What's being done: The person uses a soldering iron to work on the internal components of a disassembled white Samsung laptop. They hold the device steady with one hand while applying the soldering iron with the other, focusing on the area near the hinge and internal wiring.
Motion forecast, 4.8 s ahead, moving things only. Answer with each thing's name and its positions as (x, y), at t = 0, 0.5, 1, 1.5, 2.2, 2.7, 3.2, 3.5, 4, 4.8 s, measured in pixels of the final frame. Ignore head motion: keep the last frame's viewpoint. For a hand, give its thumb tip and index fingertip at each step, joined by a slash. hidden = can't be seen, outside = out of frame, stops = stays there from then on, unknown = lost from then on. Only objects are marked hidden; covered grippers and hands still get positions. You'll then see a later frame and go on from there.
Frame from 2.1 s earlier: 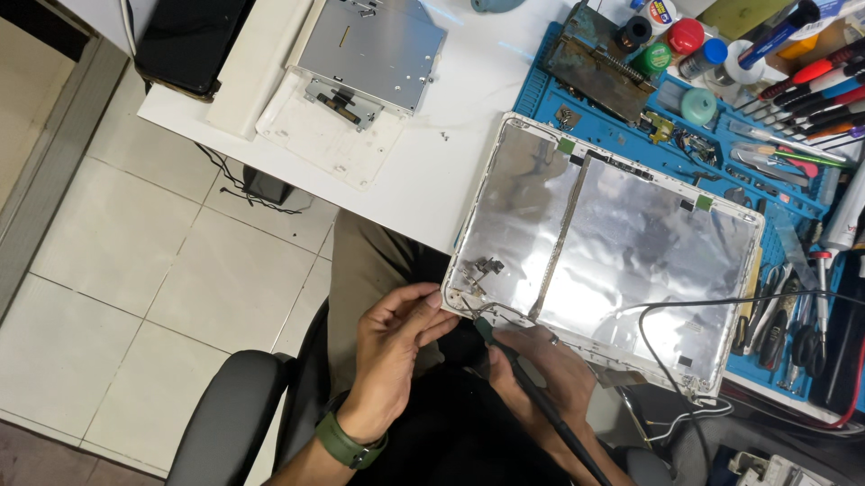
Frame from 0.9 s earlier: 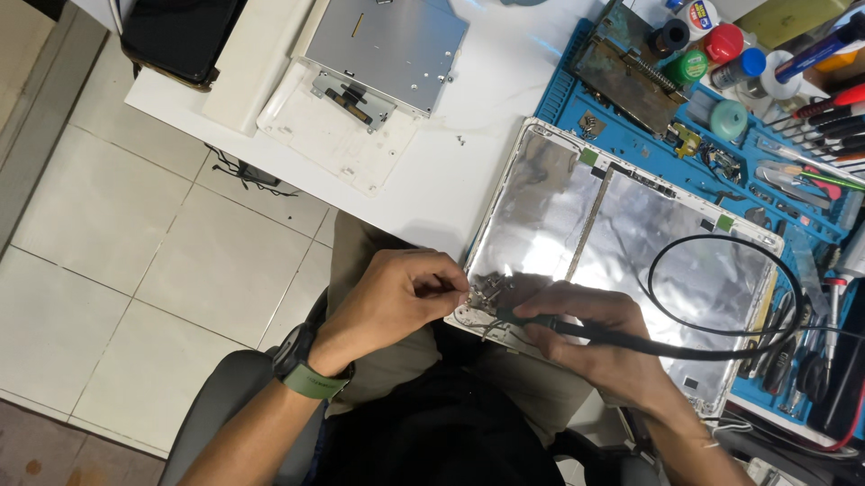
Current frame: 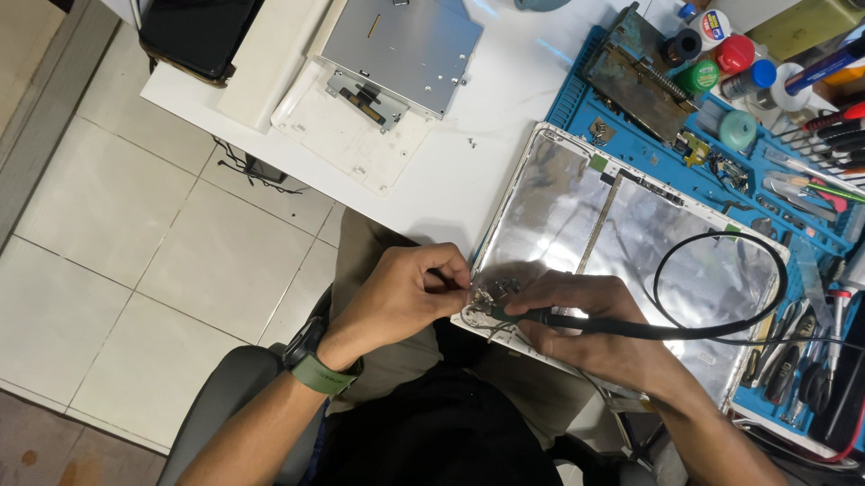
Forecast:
green-handled soldering iron: (530, 316) (529, 318) (505, 390) (500, 384) (540, 357) (553, 338) (554, 323) (553, 322) (555, 321) (513, 394)
right hand: (521, 330)/(505, 312) (516, 332)/(501, 314) (484, 385)/(486, 373) (487, 375)/(484, 372) (535, 373)/(513, 352) (538, 354)/(521, 342) (539, 339)/(526, 338) (540, 337)/(528, 339) (538, 339)/(523, 332) (492, 375)/(495, 365)

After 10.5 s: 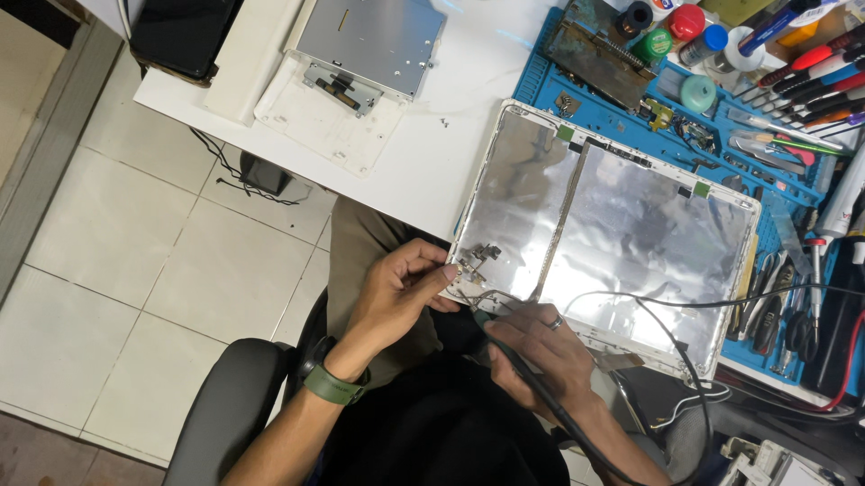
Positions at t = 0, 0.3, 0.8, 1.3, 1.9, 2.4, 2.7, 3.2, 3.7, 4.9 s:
green-handled soldering iron: (508, 348) (533, 302) (533, 275) (531, 275) (532, 279) (503, 356) (497, 358) (561, 352) (633, 345) (775, 338)
white Samsung laptop lid: (603, 240) (601, 239) (603, 237) (604, 238) (602, 238) (599, 237) (600, 237) (600, 238) (654, 211) (529, 194)
small metal laptop hinge: (477, 259) (477, 259) (477, 259) (477, 259) (477, 259) (477, 259) (477, 259) (477, 259) (563, 285) hidden
left hand: (456, 270)/(452, 273) (452, 270)/(452, 263) (453, 270)/(453, 264) (453, 269)/(452, 264) (453, 267)/(453, 265) (440, 276)/(470, 284) (442, 273)/(470, 285) (448, 284)/(441, 320) (533, 338)/(526, 345) (351, 260)/(353, 256)
right hand: (493, 346)/(489, 332) (520, 315)/(511, 301) (517, 295)/(505, 281) (519, 297)/(504, 277) (518, 297)/(506, 279) (483, 351)/(490, 338) (482, 349)/(486, 339) (521, 356)/(537, 335) (601, 329)/(606, 329) (712, 280)/(744, 231)

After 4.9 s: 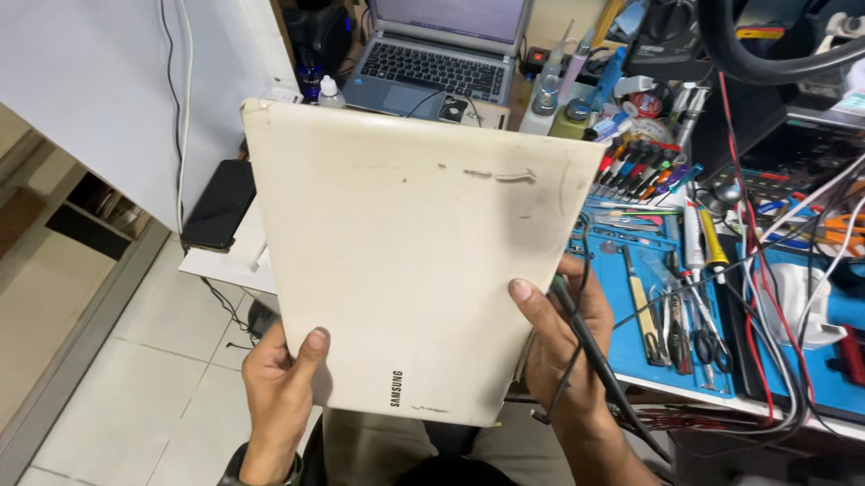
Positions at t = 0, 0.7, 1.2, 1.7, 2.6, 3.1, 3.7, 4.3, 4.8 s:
green-handled soldering iron: (573, 316) (606, 181) (612, 199) (606, 207) (592, 235) (596, 231) (631, 323) (673, 405) (565, 356)
white Samsung laptop lid: (419, 263) (418, 276) (435, 286) (432, 297) (441, 312) (434, 308) (479, 254) (580, 274) (547, 263)
small metal laptop hinge: hidden hidden hidden hidden hidden hidden hidden (525, 321) (471, 350)
left hand: (319, 330)/(325, 335) (342, 344)/(345, 344) (360, 351)/(361, 348) (360, 362)/(359, 366) (367, 351)/(373, 334) (362, 364)/(365, 367) (407, 320)/(411, 301) (380, 274)/(456, 250) (425, 322)/(429, 291)
right hand: (520, 286)/(535, 257) (564, 188)/(590, 155) (563, 186)/(601, 170) (564, 184)/(598, 185) (569, 229)/(583, 210) (582, 228)/(595, 215) (577, 305)/(598, 281) (638, 376)/(629, 394) (545, 354)/(543, 358)

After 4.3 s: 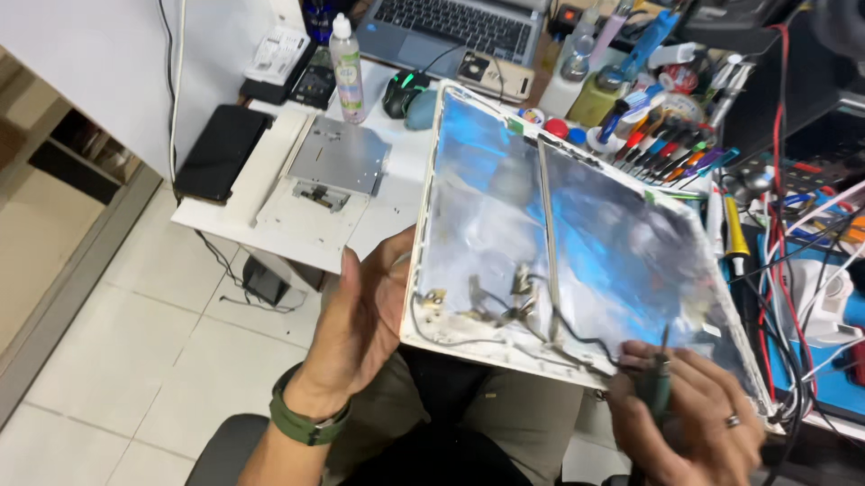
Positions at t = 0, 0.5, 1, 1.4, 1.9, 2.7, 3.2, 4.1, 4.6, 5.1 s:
green-handled soldering iron: (657, 397) (545, 336) (507, 336) (476, 295) (482, 273) (470, 284) (465, 269) (453, 275) (451, 278) (454, 282)
white Samsung laptop lid: (568, 257) (536, 240) (535, 247) (537, 259) (529, 257) stops
small metal laptop hinge: (508, 305) (448, 326) (437, 316) (436, 312) (440, 300) (439, 296) (418, 306) (419, 303) (415, 302) (418, 292)
left hand: (350, 254)/(437, 227) (403, 298)/(407, 265) (410, 276)/(407, 250) (415, 279)/(408, 262) (436, 311)/(430, 306) (426, 300)/(427, 304) (430, 321)/(412, 329) (402, 314)/(398, 311) (401, 321)/(400, 308) (398, 304)/(400, 293)
right hand: (622, 366)/(613, 385) (524, 333)/(523, 337) (471, 348)/(481, 324) (449, 313)/(457, 289) (453, 276)/(463, 263) (454, 306)/(451, 275) (440, 296)/(443, 262) (432, 303)/(431, 267) (432, 302)/(430, 276) (443, 294)/(433, 278)

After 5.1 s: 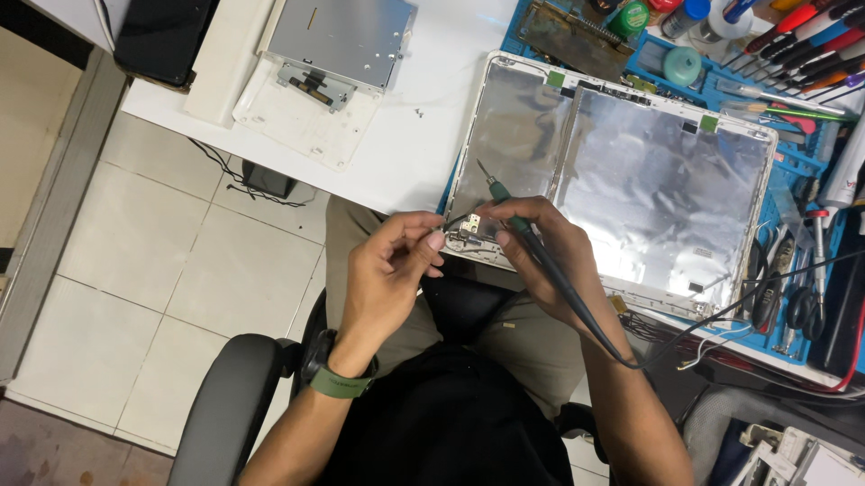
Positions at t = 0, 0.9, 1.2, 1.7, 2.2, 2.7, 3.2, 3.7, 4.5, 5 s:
green-handled soldering iron: (515, 220) (779, 254) (579, 254) (580, 257) (575, 254) (574, 258) (521, 251) (524, 247) (523, 243) (504, 234)
small metal laptop hinge: (465, 224) (466, 238) (470, 240) (459, 242) (462, 244) (462, 244) (462, 244) (463, 246) (465, 231) (470, 236)
left hand: (438, 236)/(441, 221) (462, 250)/(459, 238) (461, 252)/(455, 239) (454, 253)/(450, 228) (483, 317)/(490, 303) (463, 288)/(444, 265) (481, 289)/(484, 281) (467, 281)/(463, 263) (463, 235)/(458, 225) (458, 243)/(454, 233)
right hand: (499, 234)/(488, 211) (769, 277)/(788, 259) (549, 278)/(552, 246) (564, 266)/(561, 252) (562, 267)/(559, 250) (560, 274)/(555, 255) (508, 262)/(497, 247) (512, 256)/(503, 243) (506, 254)/(499, 235) (482, 246)/(481, 220)

